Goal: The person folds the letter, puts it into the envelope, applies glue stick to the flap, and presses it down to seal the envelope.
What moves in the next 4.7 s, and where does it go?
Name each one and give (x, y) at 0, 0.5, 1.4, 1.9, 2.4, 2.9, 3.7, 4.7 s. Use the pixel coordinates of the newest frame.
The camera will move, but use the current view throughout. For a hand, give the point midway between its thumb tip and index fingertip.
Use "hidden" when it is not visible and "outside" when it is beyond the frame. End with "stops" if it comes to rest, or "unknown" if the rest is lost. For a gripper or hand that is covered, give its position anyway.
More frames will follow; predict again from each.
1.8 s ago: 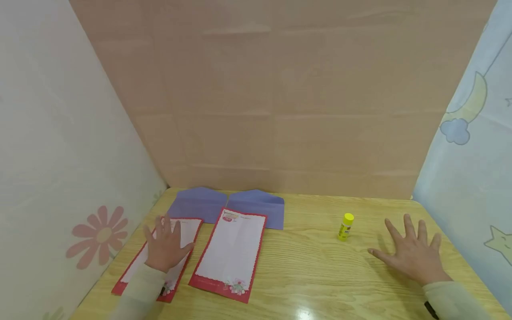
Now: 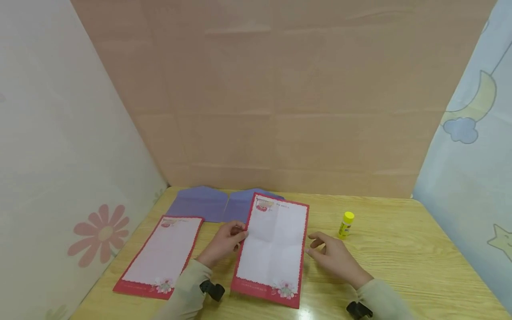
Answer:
red-bordered letter paper: (273, 247) (282, 238) (285, 260) (281, 263) (283, 255) (281, 256) (284, 266) (284, 252)
left hand: (251, 236) (258, 232) (259, 237) (265, 238) (280, 246) (279, 253) (285, 259) (267, 244)
right hand: (311, 247) (312, 235) (316, 238) (309, 246) (303, 240) (301, 242) (294, 247) (305, 245)

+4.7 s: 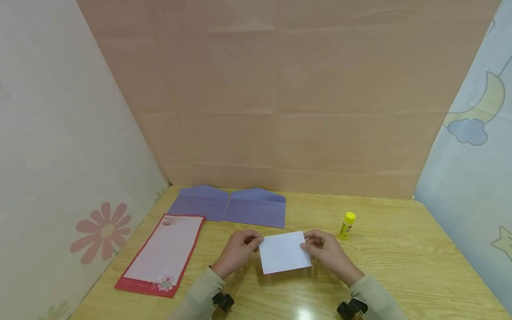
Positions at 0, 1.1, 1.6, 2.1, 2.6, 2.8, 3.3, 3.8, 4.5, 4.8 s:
red-bordered letter paper: (285, 252) (292, 267) (291, 270) (291, 270) (291, 269) (290, 269) (291, 271) (291, 272) (292, 266) (298, 218)
purple envelope: (256, 208) (256, 208) (256, 208) (265, 219) (277, 234) (277, 235) (278, 237) (278, 239) (280, 239) (284, 248)
left hand: (267, 244) (255, 232) (250, 230) (257, 245) (265, 269) (263, 268) (260, 247) (260, 250) (262, 255) (263, 254)
right hand: (306, 246) (309, 253) (308, 260) (309, 258) (308, 257) (309, 258) (311, 262) (311, 262) (312, 255) (322, 234)

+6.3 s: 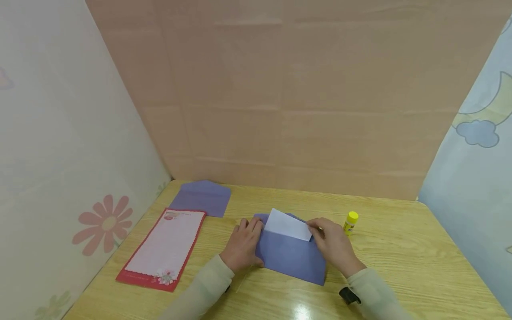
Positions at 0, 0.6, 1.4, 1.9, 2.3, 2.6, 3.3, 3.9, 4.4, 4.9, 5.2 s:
purple envelope: (290, 251) (289, 249) (290, 252) (290, 253) (291, 254) (292, 255) (293, 242) (289, 237) (288, 238) (290, 244) (289, 248)
left hand: (267, 250) (267, 251) (269, 252) (269, 252) (269, 255) (270, 256) (269, 238) (273, 243) (270, 243) (270, 240) (261, 229)
right hand: (313, 230) (307, 239) (311, 242) (310, 245) (308, 251) (308, 255) (308, 244) (303, 248) (303, 248) (306, 250) (306, 253)

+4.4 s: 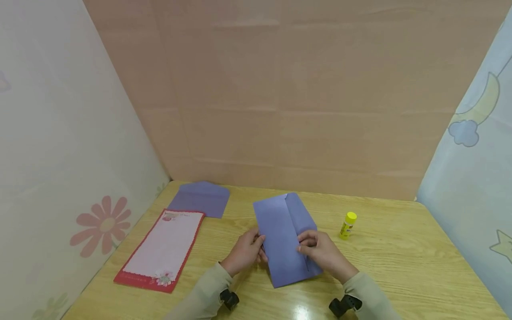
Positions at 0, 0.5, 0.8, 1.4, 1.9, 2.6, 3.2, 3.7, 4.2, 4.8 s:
purple envelope: (286, 239) (288, 245) (288, 248) (290, 255) (290, 252) (289, 237) (293, 239) (296, 236) stops
yellow glue stick: (348, 227) (348, 227) (348, 227) (348, 227) (348, 227) (348, 227) (348, 227) (348, 227) (346, 226) (312, 236)
yellow glue stick cap: (351, 217) (351, 217) (351, 217) (351, 217) (351, 217) (351, 217) (351, 217) (351, 217) (349, 216) (309, 219)
left hand: (269, 244) (268, 241) (260, 230) (262, 250) (267, 256) (271, 267) (277, 270) (273, 259) (265, 245) (280, 238)
right hand: (301, 249) (304, 251) (305, 254) (304, 258) (305, 257) (307, 256) (317, 237) (359, 212) (350, 229) (311, 235)

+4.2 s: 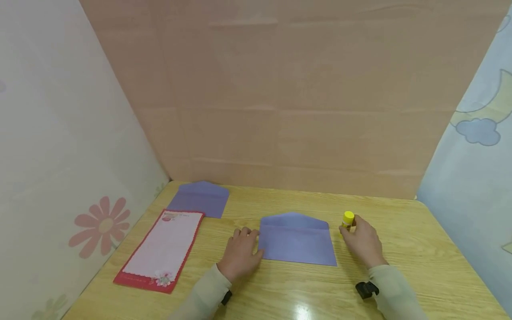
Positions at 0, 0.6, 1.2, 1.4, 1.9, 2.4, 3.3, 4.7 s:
yellow glue stick: (346, 226) (311, 236) (289, 249) (288, 249) (287, 248) (286, 250) (289, 250) (278, 217)
yellow glue stick cap: (349, 216) (308, 219) (282, 232) (281, 232) (281, 231) (278, 232) (250, 230) (248, 239)
left hand: (265, 246) (280, 238) (290, 236) (289, 235) (289, 236) (286, 236) (256, 235) (282, 271)
right hand: (350, 229) (311, 235) (286, 253) (287, 255) (287, 255) (288, 258) (289, 250) (279, 219)

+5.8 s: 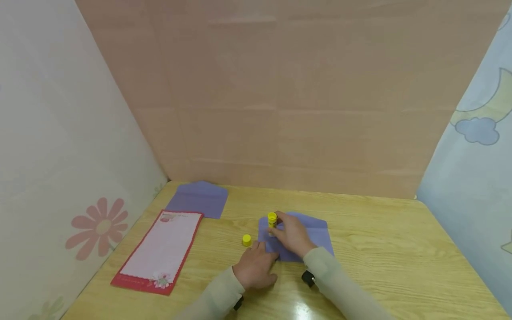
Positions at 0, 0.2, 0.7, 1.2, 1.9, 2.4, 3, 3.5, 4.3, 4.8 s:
yellow glue stick: (272, 224) (278, 225) (295, 226) (308, 226) (296, 229) (310, 228) (328, 227) (327, 221) (322, 227) (309, 233)
left hand: (280, 273) (280, 271) (281, 270) (280, 270) (281, 272) (281, 272) (280, 271) (281, 270) (251, 244) (256, 240)
right hand: (273, 229) (279, 229) (296, 228) (310, 229) (298, 232) (312, 232) (331, 229) (330, 224) (325, 225) (311, 232)

